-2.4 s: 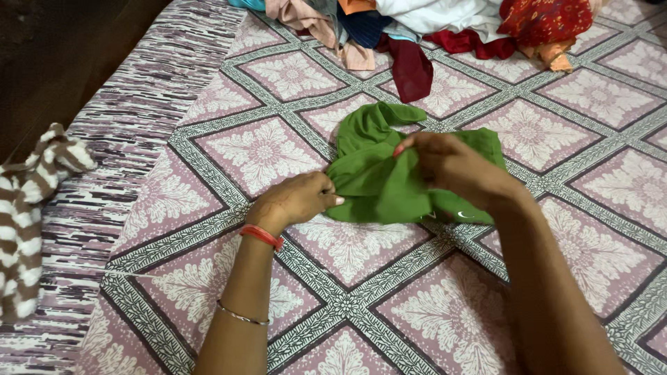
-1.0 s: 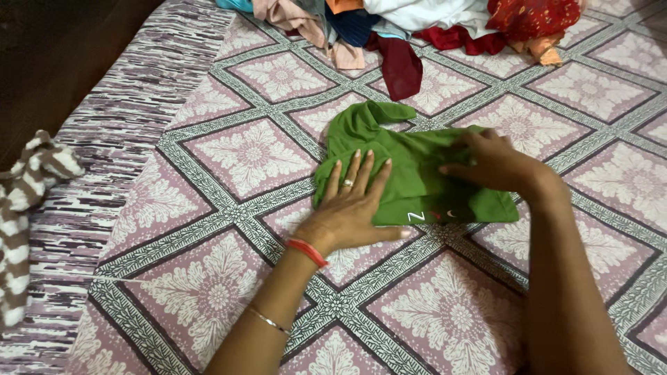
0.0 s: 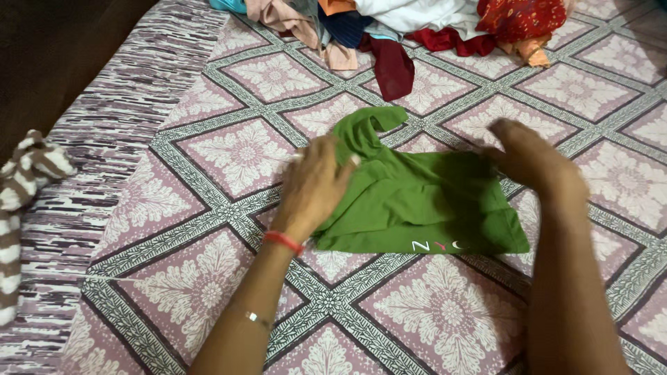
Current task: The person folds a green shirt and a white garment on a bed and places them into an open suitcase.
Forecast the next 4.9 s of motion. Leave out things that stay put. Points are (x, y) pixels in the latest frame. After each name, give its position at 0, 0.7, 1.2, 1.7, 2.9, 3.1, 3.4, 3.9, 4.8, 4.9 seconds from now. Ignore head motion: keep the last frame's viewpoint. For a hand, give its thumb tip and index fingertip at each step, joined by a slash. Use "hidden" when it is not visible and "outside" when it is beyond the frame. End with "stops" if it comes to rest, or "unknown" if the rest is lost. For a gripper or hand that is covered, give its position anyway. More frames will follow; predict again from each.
left hand: (359, 159)/(335, 142) (346, 144)/(331, 122) (354, 175)/(356, 146) (352, 180)/(345, 156) (342, 200)/(349, 192) (340, 195)/(344, 190) (341, 194)/(343, 194) (347, 177)/(338, 176) (358, 185)/(351, 186) (353, 175)/(351, 179)
right hand: (481, 152)/(484, 125) (465, 164)/(472, 153) (487, 179)/(473, 175) (412, 154)/(434, 153) (464, 212)/(459, 186) (482, 184)/(467, 177) (503, 188)/(495, 185) (489, 183)/(492, 181) (409, 187)/(409, 181) (411, 191)/(400, 182)

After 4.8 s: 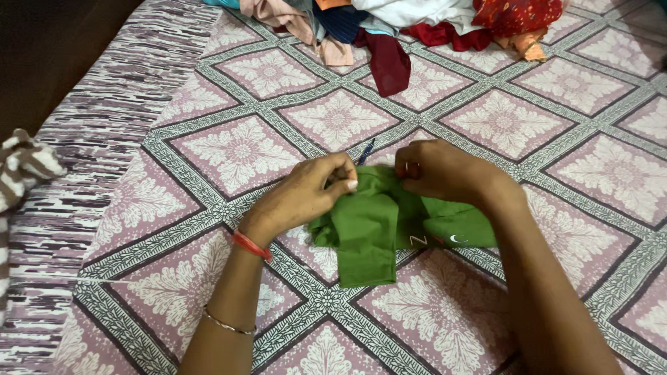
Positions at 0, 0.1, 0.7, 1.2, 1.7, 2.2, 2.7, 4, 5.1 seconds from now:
green shirt with NYC print: (411, 211) (410, 211) (406, 222) (403, 209) (411, 198) (411, 207) (414, 209) (433, 195) (451, 195)
left hand: (356, 185)/(348, 186) (350, 175)/(348, 179) (334, 159)/(348, 168) (359, 182)/(350, 181) (351, 162)/(343, 164) (357, 173)/(350, 173) (355, 173)/(329, 160) (394, 166)/(410, 157) (438, 231)/(441, 173)
right hand: (407, 186)/(407, 180) (410, 191)/(398, 181) (370, 211)/(361, 201) (393, 130)/(401, 164) (431, 146)/(426, 128) (456, 195)/(448, 174) (456, 178)/(454, 179) (475, 156)/(420, 161) (458, 155)/(471, 130)

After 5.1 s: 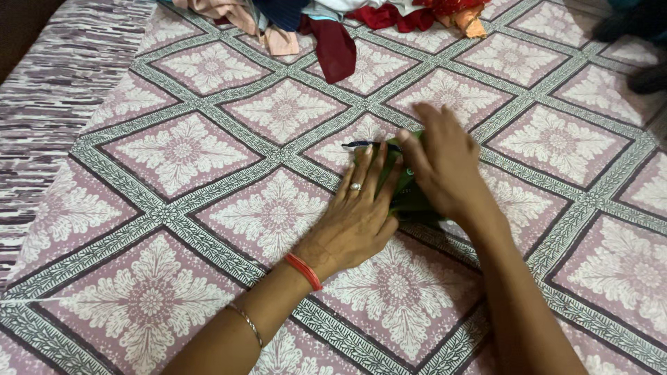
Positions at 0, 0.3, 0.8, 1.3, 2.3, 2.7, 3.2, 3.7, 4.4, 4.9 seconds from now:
green shirt with NYC print: (404, 179) (402, 182) (404, 177) (414, 181) (402, 166) (420, 137) (429, 108) (440, 103) (578, 57) outside
left hand: (395, 216)/(392, 159) (392, 222)/(372, 160) (391, 227)/(378, 212) (370, 181)/(346, 156) (365, 164)/(372, 157) (383, 143)/(389, 136) (390, 130)/(395, 121) (391, 127)/(395, 119) (497, 104)/(494, 94) outside
right hand: (408, 140)/(419, 114) (411, 156)/(408, 137) (441, 196)/(465, 173) (441, 153)/(451, 165) (421, 144)/(414, 147) (435, 128)/(428, 130) (440, 118)/(437, 124) (442, 113)/(434, 118) (572, 85)/(556, 88) outside

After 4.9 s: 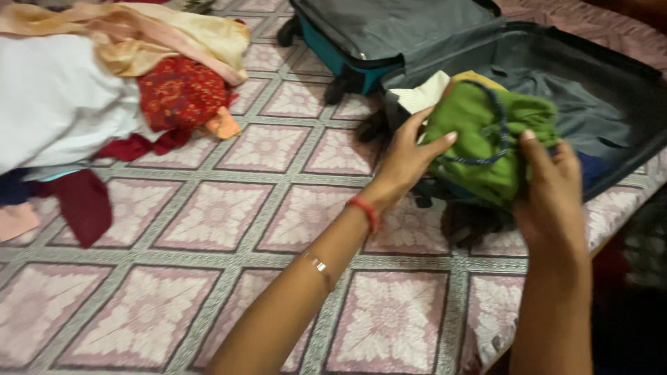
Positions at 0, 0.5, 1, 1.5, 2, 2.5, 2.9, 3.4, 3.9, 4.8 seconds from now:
green shirt with NYC print: (489, 141) (518, 134) (504, 140) (522, 141) (532, 165) (532, 165) (532, 165) hidden hidden hidden
white garment with lace trim: (52, 99) (52, 99) (52, 99) (52, 99) (52, 99) (52, 99) (52, 99) (52, 99) (52, 99) (101, 100)
left hand: (455, 134)/(443, 105) (503, 153)/(517, 118) (485, 167)/(496, 138) (479, 159)/(485, 124) (455, 182)/(448, 139) (353, 197)/(348, 156) (247, 237)/(241, 200) (145, 285)/(133, 245) (64, 281)/(35, 246) (66, 255)/(24, 230)
right hand: (529, 134)/(522, 126) (517, 155)/(559, 120) (486, 161)/(505, 140) (505, 150)/(506, 142) (464, 185)/(479, 157) (356, 208)/(365, 174) (250, 243)/(251, 211) (153, 287)/(145, 251) (70, 279)/(60, 243) (73, 187)/(75, 183)

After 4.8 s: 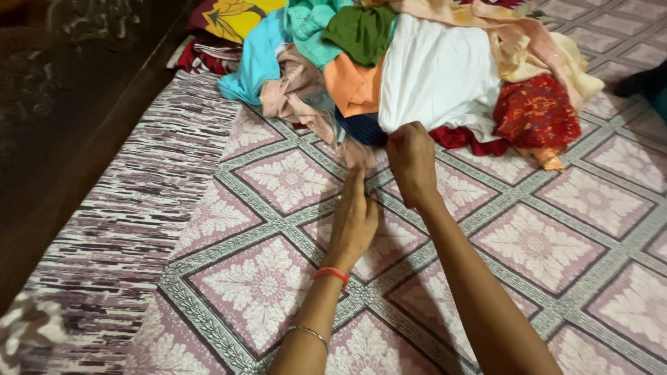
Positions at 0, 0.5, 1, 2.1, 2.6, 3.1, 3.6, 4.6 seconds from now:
white garment with lace trim: (438, 75) (463, 129) (451, 236) (460, 277) (504, 314) (487, 309) (484, 320) (411, 248)
left hand: (372, 196)/(359, 163) (392, 214)/(386, 188) (360, 233)/(347, 220) (380, 222)/(383, 211) (427, 242)/(423, 231) (394, 219)/(404, 228) (428, 244)/(429, 244) (392, 234)/(367, 207)
right hand: (393, 142)/(395, 139) (429, 231)/(428, 227) (437, 325)/(420, 329) (486, 267)/(459, 256) (516, 265)/(499, 238) (525, 269)/(495, 237) (523, 265)/(478, 255) (424, 301)/(415, 316)

